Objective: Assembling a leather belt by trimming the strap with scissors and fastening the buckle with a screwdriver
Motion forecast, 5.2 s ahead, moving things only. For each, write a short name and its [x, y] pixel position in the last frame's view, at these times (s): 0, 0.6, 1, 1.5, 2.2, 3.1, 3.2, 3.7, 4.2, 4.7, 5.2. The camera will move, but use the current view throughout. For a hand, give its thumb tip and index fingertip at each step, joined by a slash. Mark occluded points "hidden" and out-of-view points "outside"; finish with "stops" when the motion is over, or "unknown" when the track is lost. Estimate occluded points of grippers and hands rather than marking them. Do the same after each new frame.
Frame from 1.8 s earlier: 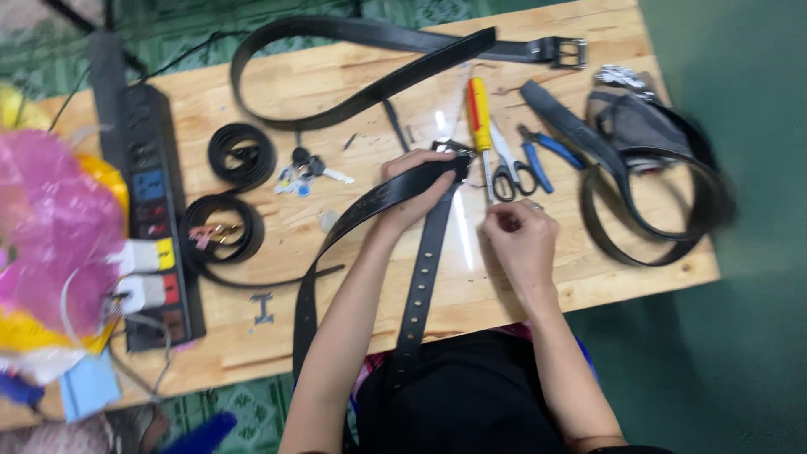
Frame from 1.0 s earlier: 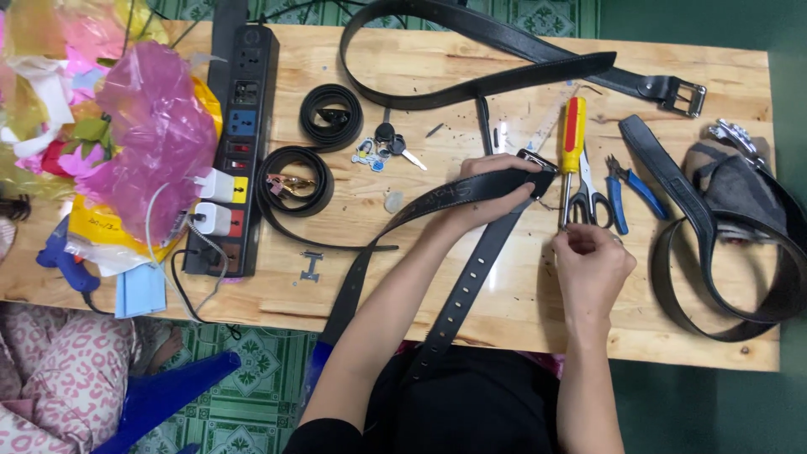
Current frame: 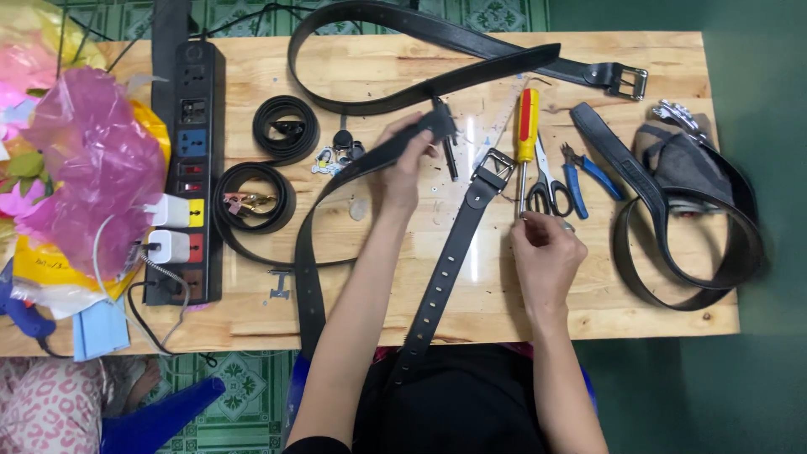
black belt with lettering: [310, 212] [318, 213] [320, 210] [330, 209] [356, 199] [357, 199] [357, 202] [364, 208] [366, 214] [369, 213] [373, 216]
yellow and red screwdriver: [526, 141] [526, 141] [526, 141] [526, 141] [530, 123] [585, 123] [591, 125] [575, 149] [571, 154] [568, 155] [562, 157]
left hand: [429, 131]/[422, 115] [420, 123]/[408, 107] [424, 128]/[412, 112] [434, 131]/[423, 113] [458, 140]/[447, 119] [464, 140]/[462, 113] [467, 140]/[469, 119] [481, 148]/[478, 122] [479, 149]/[481, 125] [481, 153]/[483, 129] [475, 144]/[479, 121]
right hand: [522, 223]/[524, 214] [519, 219]/[520, 214] [520, 218]/[521, 215] [521, 213]/[525, 212] [518, 133]/[545, 107] [597, 111]/[598, 101] [609, 114]/[617, 101] [582, 157]/[645, 138] [577, 162]/[632, 144] [569, 164]/[623, 147] [547, 163]/[629, 137]

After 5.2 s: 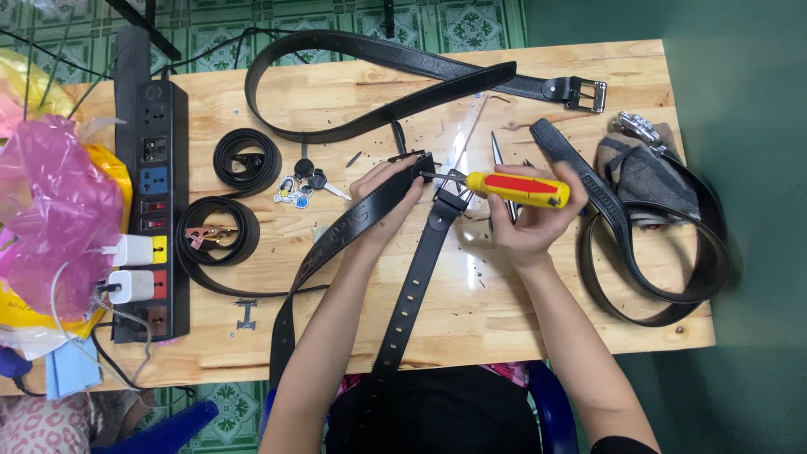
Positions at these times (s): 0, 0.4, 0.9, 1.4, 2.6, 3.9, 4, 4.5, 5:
black belt with lettering: [318, 252] [321, 255] [316, 255] [315, 251] [314, 264] [298, 273] stops
yellow and red screwdriver: [502, 185] [501, 191] [489, 175] [486, 174] [484, 171] [476, 170] stops
left hand: [418, 175]/[418, 153] [415, 177]/[415, 158] [400, 167]/[397, 148] [397, 166]/[393, 145] [394, 169]/[395, 152] [379, 172]/[378, 154] stops
right hand: [485, 193]/[557, 168] [496, 188]/[550, 178] [519, 184]/[528, 155] [513, 170]/[523, 153] [517, 167]/[524, 153] [519, 177]/[525, 156] [516, 169]/[520, 160] [519, 170]/[517, 161] [514, 165]/[515, 153]

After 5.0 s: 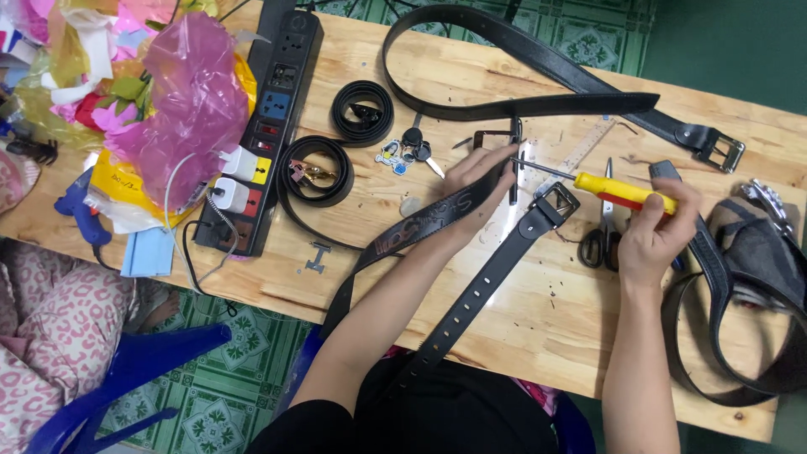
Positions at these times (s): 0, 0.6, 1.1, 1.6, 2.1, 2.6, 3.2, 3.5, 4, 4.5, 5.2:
black belt with lettering: [396, 236] [397, 232] [399, 230] [397, 229] [402, 237] [404, 224] [421, 218] [427, 220] [434, 236] [421, 240] [420, 238]
yellow and red screwdriver: [605, 188] [604, 188] [599, 186] [601, 191] [605, 190] [584, 193] [586, 188] [585, 193] [582, 200] [572, 203] [569, 203]
left hand: [509, 163]/[516, 144] [505, 160]/[513, 141] [504, 154]/[513, 139] [508, 154]/[518, 138] [520, 155]/[530, 144] [509, 149]/[520, 129] [515, 142]/[520, 124] [512, 142]/[521, 125] [523, 147]/[532, 126] [509, 146]/[516, 123] [511, 145]/[516, 122]
right hand: [659, 195]/[656, 184] [645, 199]/[651, 198] [637, 203]/[649, 189] [648, 192]/[638, 205] [665, 196]/[646, 198] [610, 195]/[621, 192] [589, 205]/[616, 197] [601, 200]/[609, 212] [590, 206]/[601, 212] [572, 214]/[583, 204] [559, 214]/[581, 201]

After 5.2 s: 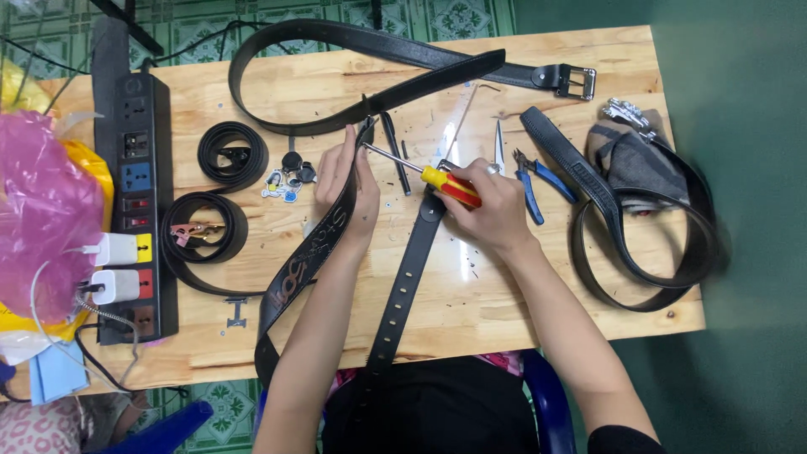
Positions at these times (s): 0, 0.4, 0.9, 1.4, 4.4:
black belt with lettering: [299, 267] [281, 254] [241, 223] [252, 246] [337, 272]
yellow and red screwdriver: [441, 180] [445, 180] [489, 146] [480, 155] [476, 160]
left hand: [357, 147]/[349, 126] [360, 144]/[349, 118] [347, 155]/[352, 124] [375, 159]/[385, 128] outside
right hand: [437, 194]/[451, 175] [438, 190]/[449, 171] [482, 158]/[503, 144] [462, 158]/[480, 145] [600, 247]/[606, 217]

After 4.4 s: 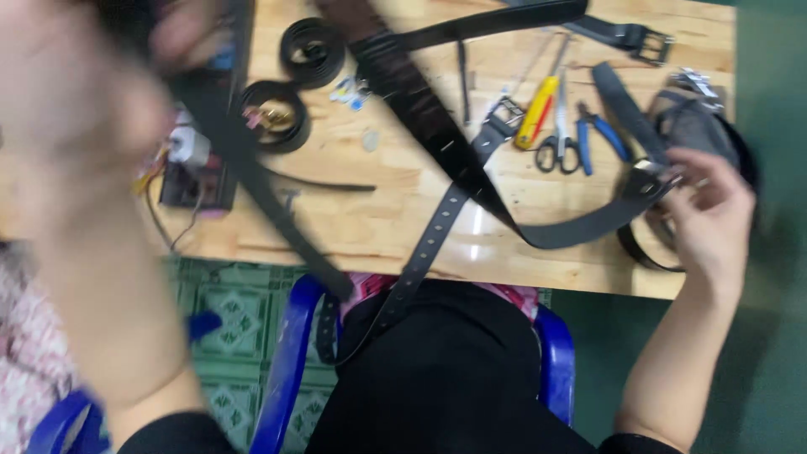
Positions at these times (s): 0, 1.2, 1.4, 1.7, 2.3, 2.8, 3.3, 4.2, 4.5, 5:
black belt with lettering: [435, 126] [476, 298] [493, 297] [501, 286] [539, 257] [539, 256] [527, 249] [499, 259] [487, 239] [470, 236]
black ratchet belt with shiny silver buckle: [656, 262] [656, 262] [656, 262] [656, 262] [649, 259] [629, 254] stops
gray striped cloth: [694, 126] [694, 126] [694, 126] [694, 126] [694, 126] [694, 126] [700, 127] [696, 152] stops
left hand: outside/[109, 18] [360, 309]/[369, 279] [472, 318]/[485, 269] [533, 295]/[529, 262] [512, 203]/[522, 217] [513, 205]/[519, 215] [511, 205]/[506, 214] [490, 208]/[492, 203] [478, 206]/[474, 203] [462, 203]/[460, 201]
right hand: [661, 183]/[675, 152] [638, 226]/[638, 210] [598, 241]/[598, 231] [542, 259]/[544, 249] [664, 200]/[671, 186] [729, 159]/[718, 160] [726, 138]/[758, 114] [626, 60]/[668, 25] [515, 10]/outside [505, 12]/outside

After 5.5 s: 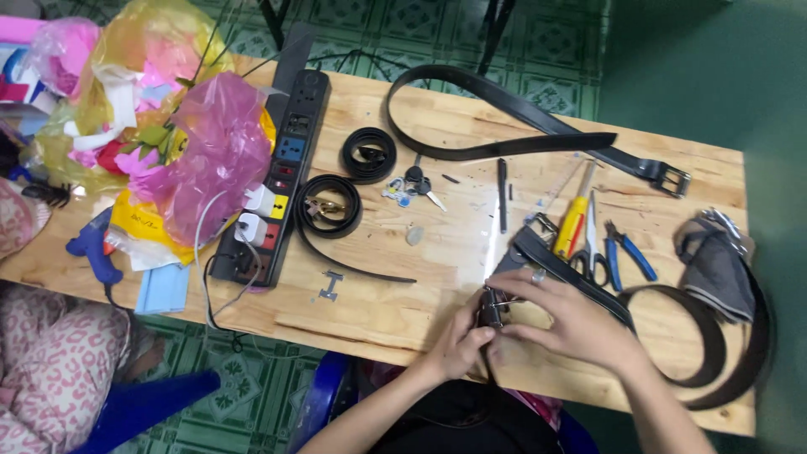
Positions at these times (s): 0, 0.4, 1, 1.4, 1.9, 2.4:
black belt with lettering: [489, 372] [525, 383] [572, 432] [483, 427] [483, 432] [474, 430]
left hand: [494, 327]/[503, 306] [543, 402]/[538, 341] [558, 437]/[563, 425] [513, 332]/[511, 340] [516, 314]/[504, 325] [508, 321]/[510, 317]
right hand: [507, 337]/[485, 286] [583, 387]/[571, 369] [613, 442]/[613, 410] outside outside outside

